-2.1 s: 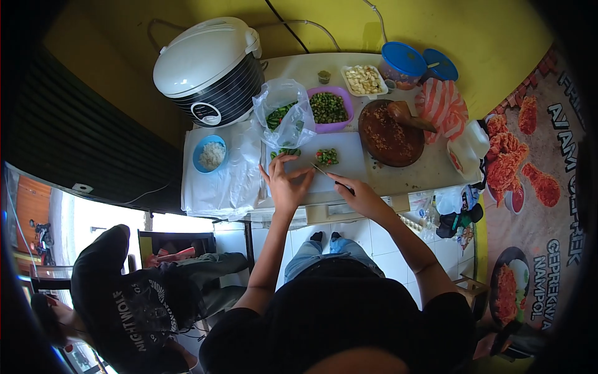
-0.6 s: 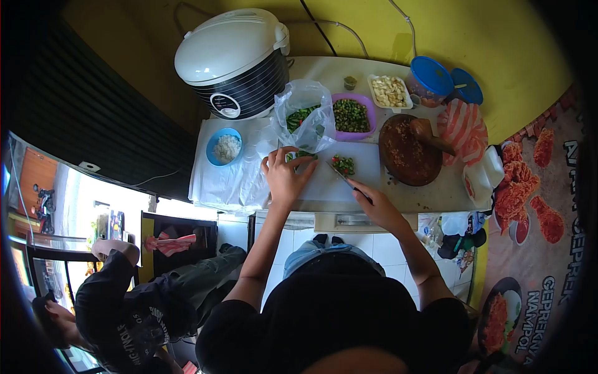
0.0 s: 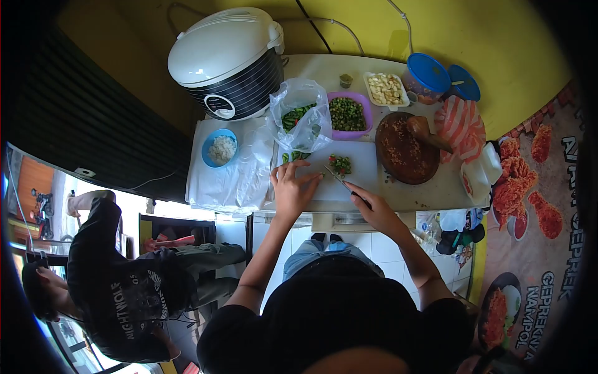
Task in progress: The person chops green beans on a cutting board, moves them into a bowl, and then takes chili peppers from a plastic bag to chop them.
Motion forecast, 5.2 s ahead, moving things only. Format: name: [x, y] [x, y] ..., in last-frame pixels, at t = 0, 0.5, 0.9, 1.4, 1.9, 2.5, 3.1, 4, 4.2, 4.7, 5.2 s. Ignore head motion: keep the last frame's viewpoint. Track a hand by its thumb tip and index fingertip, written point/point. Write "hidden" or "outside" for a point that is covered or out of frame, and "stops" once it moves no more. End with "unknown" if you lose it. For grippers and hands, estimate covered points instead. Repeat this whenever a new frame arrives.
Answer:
small green chili pepper: [322, 175] [305, 177] [324, 177] [324, 176] [324, 178] [326, 177] [324, 176] [328, 173] hidden hidden hidden
small green chili pepper: hidden hidden hidden hidden hidden hidden hidden hidden hidden [305, 158] [317, 175]
left hand: [317, 180]/[316, 175] [299, 183]/[295, 178] [321, 181]/[318, 178] [321, 182]/[318, 177] [320, 181]/[318, 177] [320, 181]/[316, 177] [319, 181]/[316, 177] [320, 177]/[316, 175] [310, 172]/[305, 173] [303, 164]/[299, 158] [315, 179]/[313, 175]

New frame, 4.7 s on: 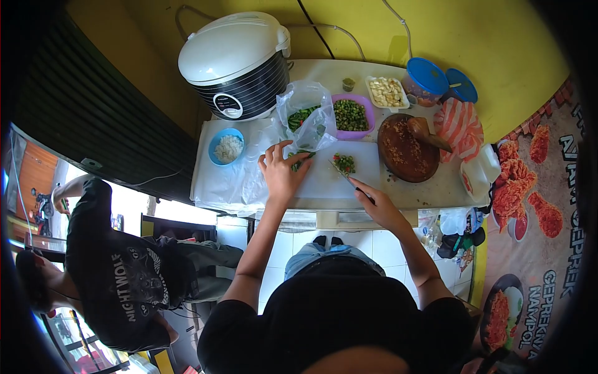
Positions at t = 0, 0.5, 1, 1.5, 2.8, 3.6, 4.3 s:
small black-handled knife: [351, 182] [353, 185] [352, 189] [354, 190] [346, 199] [364, 193] [355, 203]
small green chili pepper: [310, 156] [322, 173] [323, 176] [323, 173] [328, 180] [333, 174] [329, 174]
left hand: [308, 163]/[305, 156] [320, 177]/[318, 173] [312, 176]/[308, 173] [327, 179]/[315, 179] [323, 186]/[321, 181] [329, 178]/[324, 173] [325, 178]/[322, 172]
right hand: [356, 193]/[350, 179] [357, 196]/[351, 181] [356, 201]/[349, 185] [357, 202]/[352, 186] [349, 210]/[343, 192] [363, 202]/[360, 183] [360, 217]/[355, 198]

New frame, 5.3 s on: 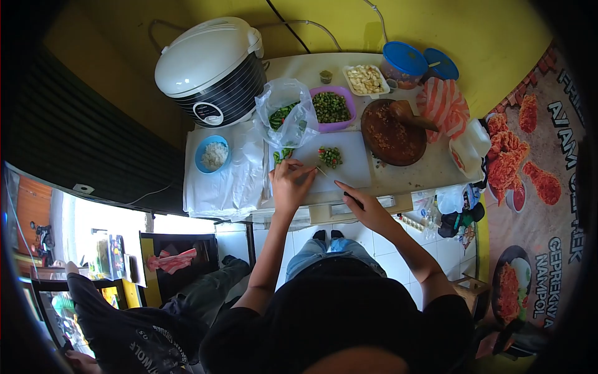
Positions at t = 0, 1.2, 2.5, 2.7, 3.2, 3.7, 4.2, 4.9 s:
small black-handled knife: [340, 187] [343, 179] [344, 170] [344, 172] [343, 181] [339, 183] [333, 181] [331, 179]
small green chili pepper: hidden hidden [288, 156] [309, 166] [316, 167] stops
left hand: [314, 174]/[310, 169] [316, 172]/[313, 166] [284, 161]/[281, 157] [309, 171]/[305, 167] [313, 174]/[309, 171] stops
right hand: [344, 201]/[337, 183] [346, 188]/[337, 173] [347, 181]/[338, 164] [347, 182]/[339, 166] [346, 192]/[338, 175] [344, 194]/[336, 178] [339, 191]/[330, 174] [338, 190]/[329, 173]

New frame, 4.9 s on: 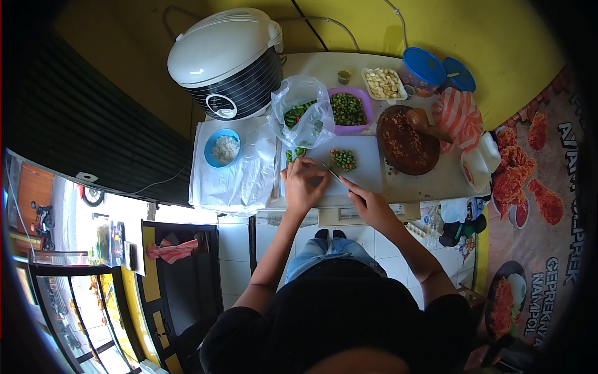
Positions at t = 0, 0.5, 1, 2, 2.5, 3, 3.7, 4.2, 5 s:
small black-handled knife: [344, 183] [345, 184] [344, 182] [348, 184] [349, 184] [348, 185] [355, 178] [356, 175] [354, 181]
small green chili pepper: hidden hidden hidden hidden hidden hidden hidden [299, 163] [333, 171]
left hand: [325, 177]/[323, 176] [327, 178]/[323, 175] [327, 178]/[325, 176] [327, 177]/[323, 174] [326, 177]/[323, 175] [326, 177]/[322, 175] [322, 170]/[319, 166] [293, 169]/[289, 164] [326, 176]/[324, 171]
right hand: [350, 195]/[342, 177] [350, 195]/[342, 177] [349, 191]/[341, 175] [353, 195]/[345, 178] [353, 196]/[345, 178] [351, 195]/[344, 181] [358, 186]/[350, 172] [359, 186]/[351, 174] [358, 191]/[351, 176]

